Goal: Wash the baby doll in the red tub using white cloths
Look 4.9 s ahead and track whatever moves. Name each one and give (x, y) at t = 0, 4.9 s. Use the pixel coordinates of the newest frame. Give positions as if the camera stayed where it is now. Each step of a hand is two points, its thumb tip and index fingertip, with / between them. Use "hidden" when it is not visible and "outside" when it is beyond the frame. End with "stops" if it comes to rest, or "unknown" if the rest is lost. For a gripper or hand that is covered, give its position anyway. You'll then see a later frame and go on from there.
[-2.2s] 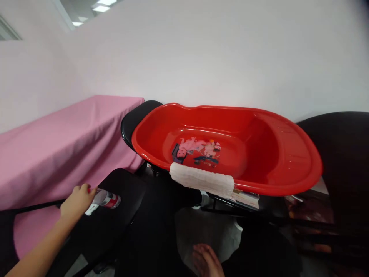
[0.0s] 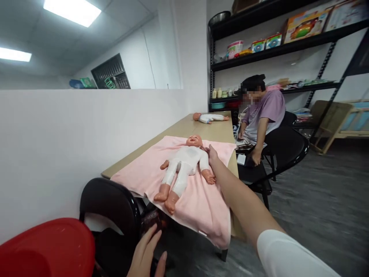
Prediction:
right hand: (210, 144)/(206, 145) outside

